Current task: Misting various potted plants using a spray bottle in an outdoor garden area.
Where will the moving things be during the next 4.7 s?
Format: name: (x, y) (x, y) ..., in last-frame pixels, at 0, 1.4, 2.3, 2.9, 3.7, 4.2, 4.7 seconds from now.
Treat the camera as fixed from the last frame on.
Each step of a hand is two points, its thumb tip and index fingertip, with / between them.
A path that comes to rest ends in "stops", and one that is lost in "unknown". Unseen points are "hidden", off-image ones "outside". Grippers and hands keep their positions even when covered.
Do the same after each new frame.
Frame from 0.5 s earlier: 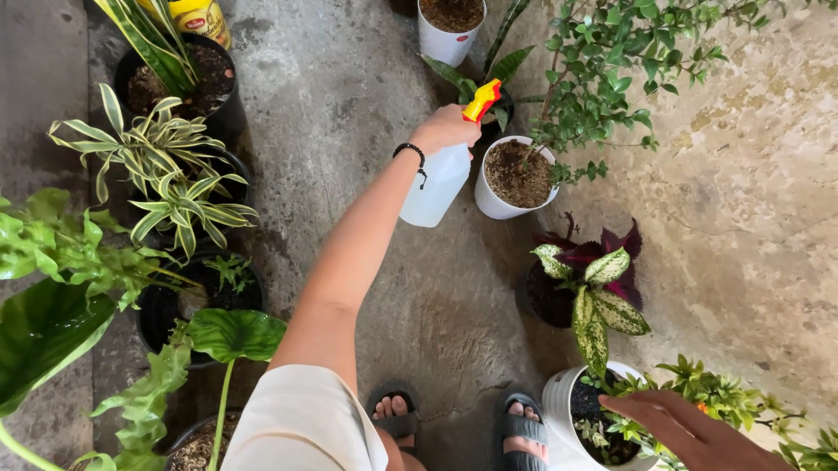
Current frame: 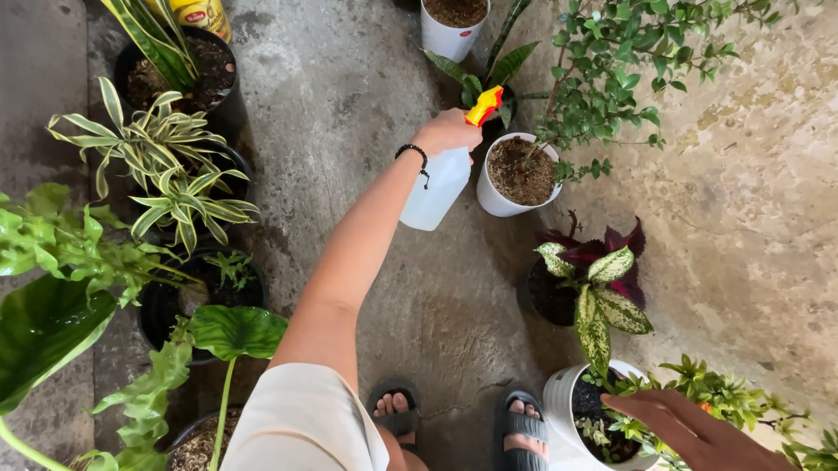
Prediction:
translucent spray bottle with yellow and red nozzle: (441, 178) (438, 179) (430, 176) (422, 173) (413, 163) (408, 160) (435, 173)
left hand: (471, 146)/(469, 136) (469, 147)/(467, 138) (449, 140)/(454, 135) (441, 130)/(449, 118) (427, 122)/(434, 114) (426, 114)/(431, 109) (463, 124)/(470, 114)
right hand: outside/(604, 394) outside/(600, 392) outside/(594, 383) outside/(588, 380) outside/(586, 381) outside/(590, 385) (620, 464)/(594, 388)

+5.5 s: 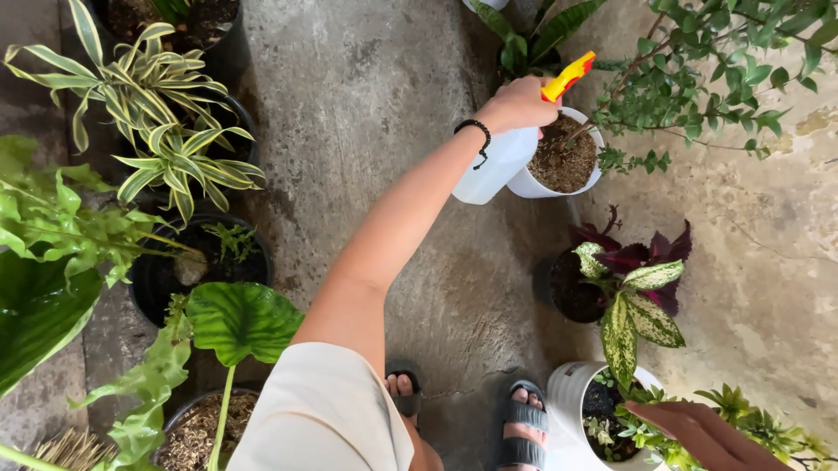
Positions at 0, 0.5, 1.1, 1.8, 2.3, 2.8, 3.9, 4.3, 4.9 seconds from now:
translucent spray bottle with yellow and red nozzle: (504, 156) (508, 155) (504, 127) (485, 134) (475, 147) (468, 148) (459, 164) (456, 164) (447, 162)
left hand: (550, 111)/(563, 104) (559, 105)/(562, 106) (552, 68)/(559, 59) (528, 79)/(535, 73) (516, 94)/(524, 79) (510, 97)/(517, 88) (496, 115)/(502, 110) (493, 114)/(494, 97) (485, 109)/(486, 97)
right hand: outside/(624, 402) outside/(624, 402) outside/(624, 400) outside/(630, 410) outside/(634, 420) outside/(638, 419) outside/(640, 423) stops

